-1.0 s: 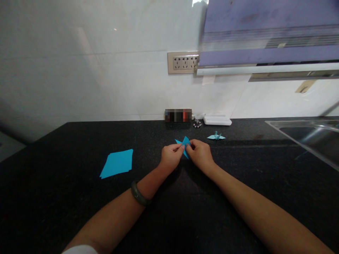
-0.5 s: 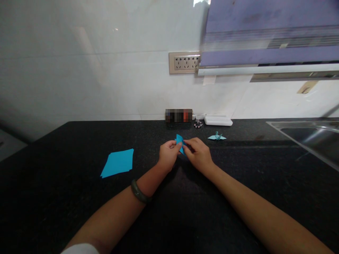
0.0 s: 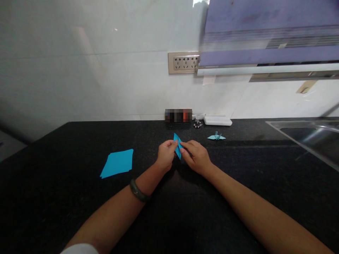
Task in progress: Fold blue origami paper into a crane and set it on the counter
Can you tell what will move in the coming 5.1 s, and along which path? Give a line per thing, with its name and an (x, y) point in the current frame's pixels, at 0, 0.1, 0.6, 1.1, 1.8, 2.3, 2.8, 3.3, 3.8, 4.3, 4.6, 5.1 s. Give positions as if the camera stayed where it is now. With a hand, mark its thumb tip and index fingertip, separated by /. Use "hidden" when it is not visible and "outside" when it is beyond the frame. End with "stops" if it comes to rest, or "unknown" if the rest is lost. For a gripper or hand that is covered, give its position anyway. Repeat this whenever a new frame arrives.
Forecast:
partly folded blue origami paper: (178, 145) (179, 147) (181, 148) (182, 147) (183, 150) (184, 150) (184, 150) (183, 146) (181, 145) (179, 145) (183, 145) (184, 146)
left hand: (179, 141)/(179, 145) (179, 141)/(179, 146) (181, 142)/(182, 146) (185, 145)/(184, 146) (185, 151)/(184, 152) (188, 152)/(187, 152) (189, 152)/(188, 151) (183, 145)/(184, 144) (183, 147)/(179, 144) (182, 148)/(182, 149) (185, 150)/(186, 145) (185, 151)/(187, 144)
right hand: (183, 151)/(179, 145) (185, 148)/(181, 145) (183, 145)/(180, 145) (186, 144)/(183, 146) (185, 146)/(184, 148) (185, 147)/(186, 148) (187, 145)/(186, 147) (186, 144)/(186, 142) (188, 145)/(184, 146) (185, 149)/(184, 149) (187, 146)/(186, 148) (188, 147)/(188, 148)

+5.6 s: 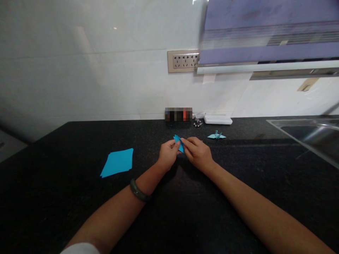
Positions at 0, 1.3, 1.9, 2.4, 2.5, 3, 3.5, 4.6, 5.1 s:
partly folded blue origami paper: (179, 143) (181, 148) stops
left hand: (182, 142)/(183, 143) (185, 148)/(184, 143) (186, 150)/(187, 147) (187, 150)/(188, 150) (187, 150)/(188, 149) (187, 150)/(189, 150) stops
right hand: (185, 147)/(181, 139) (186, 143)/(183, 143) (185, 146)/(185, 149) (185, 145)/(187, 150) (185, 145)/(187, 150) (186, 145)/(188, 149) (187, 145)/(188, 148) (187, 143)/(187, 145) (189, 140)/(189, 146)

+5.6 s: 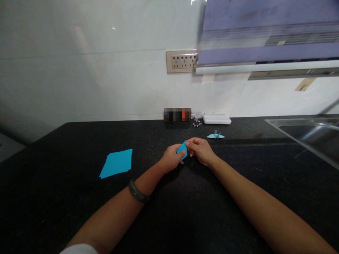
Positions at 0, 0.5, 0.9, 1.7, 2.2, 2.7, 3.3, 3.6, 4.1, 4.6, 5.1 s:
left hand: (187, 152)/(189, 152) (183, 152)/(186, 149) (182, 152)/(183, 148) (188, 153)/(189, 153) (188, 154)/(190, 153) (188, 154)/(187, 144) (179, 142)/(177, 139) (183, 145)/(182, 145) (180, 141)/(179, 145) (186, 148)/(183, 150) (174, 136)/(179, 145)
right hand: (186, 144)/(186, 145) (187, 144)/(186, 145) (188, 145)/(187, 146) (185, 145)/(186, 147) (191, 137)/(189, 145) (185, 145)/(188, 147) (181, 149)/(183, 149) (181, 150)/(185, 154) (180, 153)/(185, 157) stops

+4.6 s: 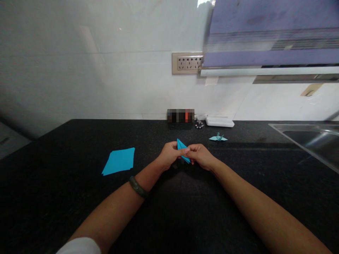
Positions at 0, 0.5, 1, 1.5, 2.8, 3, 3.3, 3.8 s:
partly folded blue origami paper: (183, 150) (182, 152) (183, 152) (181, 151) (179, 143) stops
left hand: (188, 149)/(185, 150) (177, 136)/(181, 145) (183, 143)/(181, 151) (182, 141)/(178, 150) (181, 140)/(180, 146) (179, 139)/(180, 146) (183, 143)/(182, 147) (180, 140)/(182, 145)
right hand: (183, 154)/(186, 157) (184, 156)/(188, 158) (184, 148)/(186, 155) (182, 148)/(188, 155) (186, 148)/(188, 152) (189, 143)/(186, 151) (186, 148)/(187, 152) (188, 148)/(188, 152)

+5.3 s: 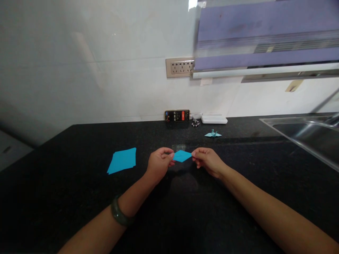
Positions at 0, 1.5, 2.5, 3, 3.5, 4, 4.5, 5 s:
partly folded blue origami paper: (182, 156) (181, 127) (181, 133) (182, 135) (183, 137) stops
left hand: (175, 154)/(173, 153) (183, 126)/(179, 123) (182, 127)/(183, 133) (182, 130)/(183, 135) (184, 132)/(183, 137) (184, 133)/(183, 137) (184, 135)/(182, 138) (181, 137)/(181, 139)
right hand: (192, 154)/(194, 157) (186, 125)/(185, 124) (188, 130)/(183, 131) (187, 130)/(183, 130) (184, 133)/(184, 135) (184, 134)/(185, 136) stops

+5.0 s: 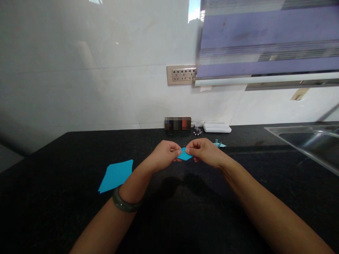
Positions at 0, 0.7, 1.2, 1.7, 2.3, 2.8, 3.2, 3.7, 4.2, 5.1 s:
partly folded blue origami paper: (184, 155) (185, 154) (184, 150) (179, 138) (184, 141) (181, 142) (182, 142) (182, 142) (182, 146) (185, 146)
left hand: (184, 153)/(184, 155) (187, 153)/(185, 155) (185, 150)/(183, 151) (178, 137)/(179, 142) (182, 139)/(183, 143) (181, 139)/(181, 142) (182, 140)/(182, 142) (182, 140)/(182, 143) (185, 143)/(184, 145) (188, 149)/(187, 152)
right hand: (186, 151)/(187, 154) (186, 151)/(188, 155) (189, 149)/(186, 150) (186, 140)/(184, 147) (188, 140)/(185, 137) (186, 152)/(185, 145) (187, 149)/(182, 146) (187, 147)/(182, 148) (186, 147)/(186, 148) (188, 146)/(188, 133)

